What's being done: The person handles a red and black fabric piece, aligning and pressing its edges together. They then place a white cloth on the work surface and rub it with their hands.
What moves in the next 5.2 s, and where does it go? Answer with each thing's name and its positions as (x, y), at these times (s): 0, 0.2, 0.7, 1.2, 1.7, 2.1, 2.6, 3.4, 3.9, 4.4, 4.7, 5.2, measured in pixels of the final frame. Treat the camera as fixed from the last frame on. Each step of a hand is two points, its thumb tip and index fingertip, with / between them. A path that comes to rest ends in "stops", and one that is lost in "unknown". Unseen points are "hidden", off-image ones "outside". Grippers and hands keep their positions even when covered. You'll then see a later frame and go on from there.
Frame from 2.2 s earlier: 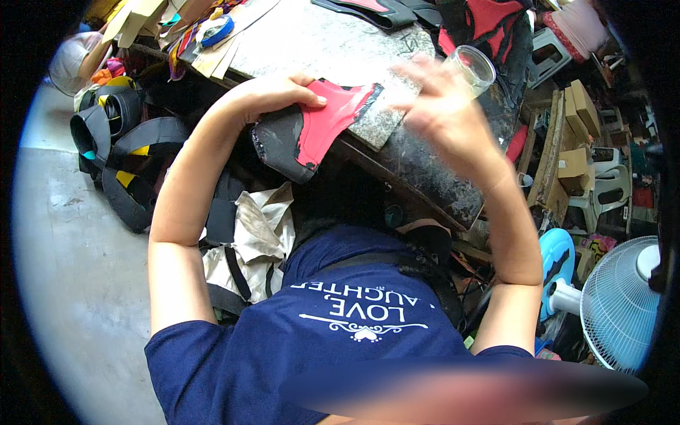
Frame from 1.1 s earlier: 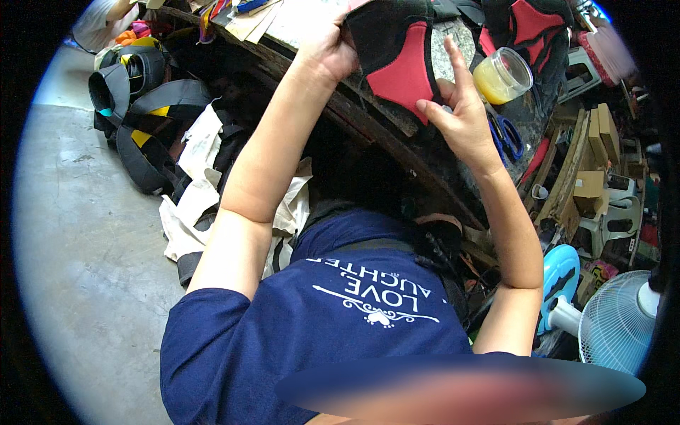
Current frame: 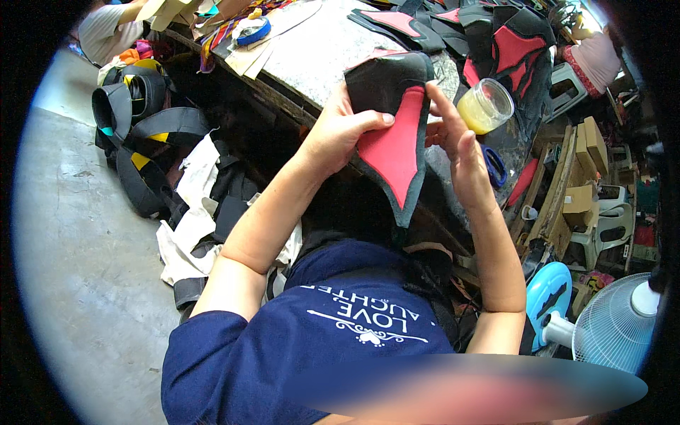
red and black fabric shoe upper: (393, 112) (386, 105) (380, 90) (380, 92) (381, 90) (387, 49) (408, 45) (411, 103) (420, 101) (410, 106) (406, 86) (424, 106)
left hand: (393, 118)/(388, 73) (386, 108)/(379, 64) (377, 76)/(388, 47) (377, 75)/(388, 45) (374, 75)/(383, 46) (379, 89)/(383, 71) (392, 99)/(402, 79) (387, 86)/(395, 77) (397, 91)/(408, 83) (399, 96)/(407, 88) (400, 94)/(405, 84) (367, 71)/(396, 74)
right hand: (481, 131)/(425, 89) (489, 126)/(414, 116) (408, 129)/(397, 106) (395, 153)/(400, 116) (392, 154)/(391, 110) (429, 148)/(435, 121) (440, 79)/(452, 41) (500, 94)/(499, 81) (539, 102)/(450, 88) (445, 154)/(453, 97) (424, 164)/(429, 99) (433, 135)/(439, 74)

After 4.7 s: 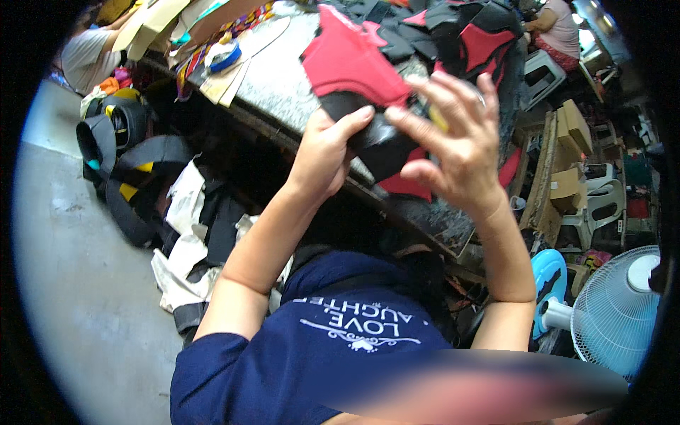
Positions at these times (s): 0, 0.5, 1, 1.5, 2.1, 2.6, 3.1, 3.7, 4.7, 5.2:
red and black fabric shoe upper: (367, 106) (389, 120) (498, 6) (493, 34) (487, 49) stops
red and black fabric shoe upper: (368, 36) (368, 36) (368, 36) (368, 36) (368, 36) (356, 30) (396, 140) (373, 154) (342, 162) (353, 169)
left hand: (368, 109)/(373, 98) (335, 89)/(364, 88) (368, 115)/(367, 96) (366, 111)/(368, 96) (372, 111)/(371, 98) (386, 54)/(388, 50) (393, 112)/(401, 89) (383, 158)/(365, 132) (338, 137)/(347, 104) (361, 147)/(369, 111)
right hand: (395, 177)/(396, 111) (404, 146)/(405, 84) outside (512, 18)/outside (474, 86)/(479, 86) (512, 149)/(501, 119) (442, 142)/(475, 66) (393, 142)/(423, 88) (485, 148)/(406, 108) (454, 159)/(388, 105)

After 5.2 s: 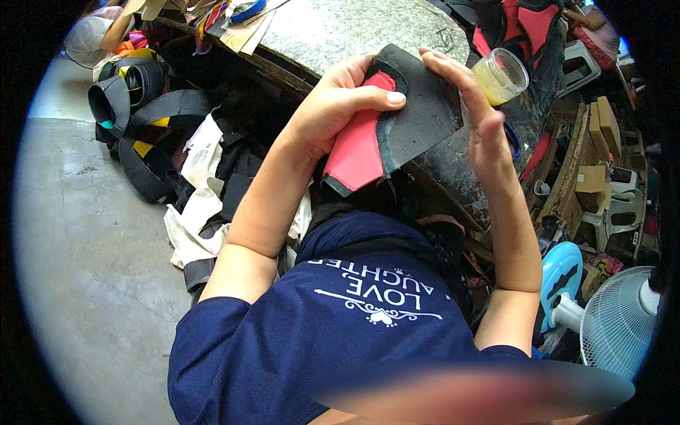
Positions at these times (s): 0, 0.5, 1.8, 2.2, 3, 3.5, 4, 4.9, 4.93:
red and black fabric shoe upper: (391, 119) (402, 159) (388, 80) (383, 72) (396, 82) (394, 83) (390, 83) (403, 98) (401, 96)
left hand: (397, 99)/(408, 64) (420, 168)/(430, 125) (387, 86)/(387, 58) (380, 78)/(379, 52) (319, 56)/(358, 27) (378, 87)/(378, 50) (379, 84)/(381, 50) (396, 92)/(390, 59) (393, 90)/(387, 58)
right hand: (502, 125)/(428, 61) (503, 125)/(471, 43) (471, 112)/(440, 71) (429, 115)/(446, 51) (446, 109)/(455, 45) (496, 65)/(507, 65) (556, 97)/(516, 76) (460, 145)/(429, 61) (460, 149)/(426, 68)

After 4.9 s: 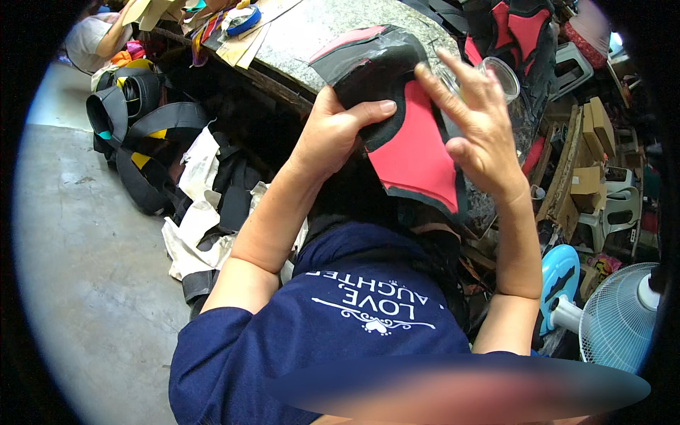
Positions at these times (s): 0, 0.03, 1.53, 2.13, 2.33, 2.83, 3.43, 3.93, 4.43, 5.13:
red and black fabric shoe upper: (395, 112) (393, 110) (352, 69) (364, 58) (366, 57) (366, 57) (338, 45) (332, 95) (318, 99) (315, 97)
left hand: (388, 105)/(382, 73) (386, 104)/(380, 71) (350, 85)/(347, 73) (355, 41)/(360, 22) (354, 47)/(362, 32) (359, 40)/(368, 20) (301, 1)/outside (316, 76)/(338, 64) (310, 75)/(330, 65) (304, 76)/(327, 62)
right hand: (451, 158)/(421, 74) (451, 162)/(417, 81) (494, 69)/(500, 64) (445, 103)/(422, 84) (380, 114)/(384, 78) (384, 124)/(376, 78) (479, 97)/(481, 86) (539, 64)/(523, 64) (524, 82)/(478, 52) (390, 104)/(419, 68)

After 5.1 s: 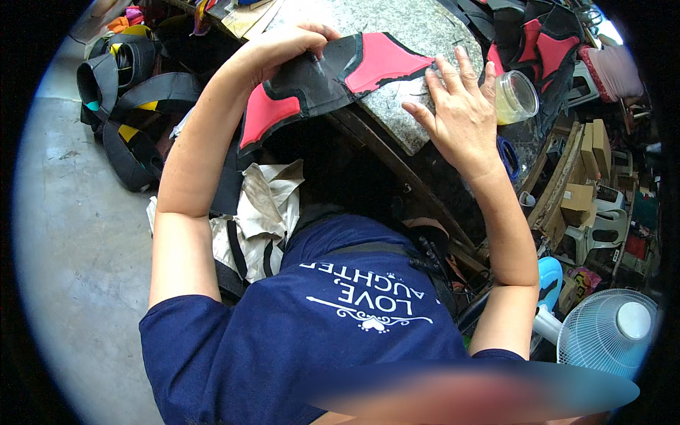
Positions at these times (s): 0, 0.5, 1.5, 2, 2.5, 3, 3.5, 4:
red and black fabric shoe upper: (324, 80) (323, 79) (325, 57) outside (552, 33) (557, 38) stops
left hand: (317, 57)/(342, 45) (317, 57)/(342, 45) (307, 36)/(323, 23) (356, 19)/(363, 6) (396, 62)/(394, 36) (398, 66)/(397, 45) stops
right hand: (406, 100)/(439, 66) (375, 128)/(400, 76) (388, 107)/(392, 65) (512, 6)/outside unknown

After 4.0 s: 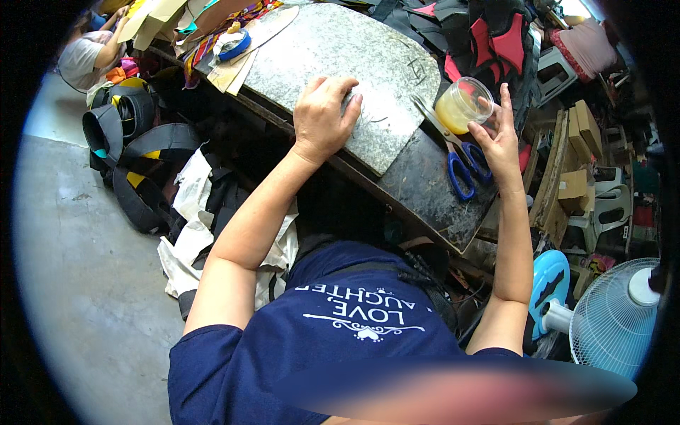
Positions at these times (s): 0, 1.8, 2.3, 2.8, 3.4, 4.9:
clear jar of yellow glue: (463, 105) (464, 109) (464, 109) (486, 112) stops
blue-handled scissors: (457, 152) (457, 152) (457, 152) (457, 152) (472, 158) (468, 187)
right hand: (468, 121)/(503, 84) (497, 138)/(514, 109) (466, 136)/(528, 102) (484, 121)/(540, 97) (466, 175)/(484, 139) (394, 124)/(385, 95)

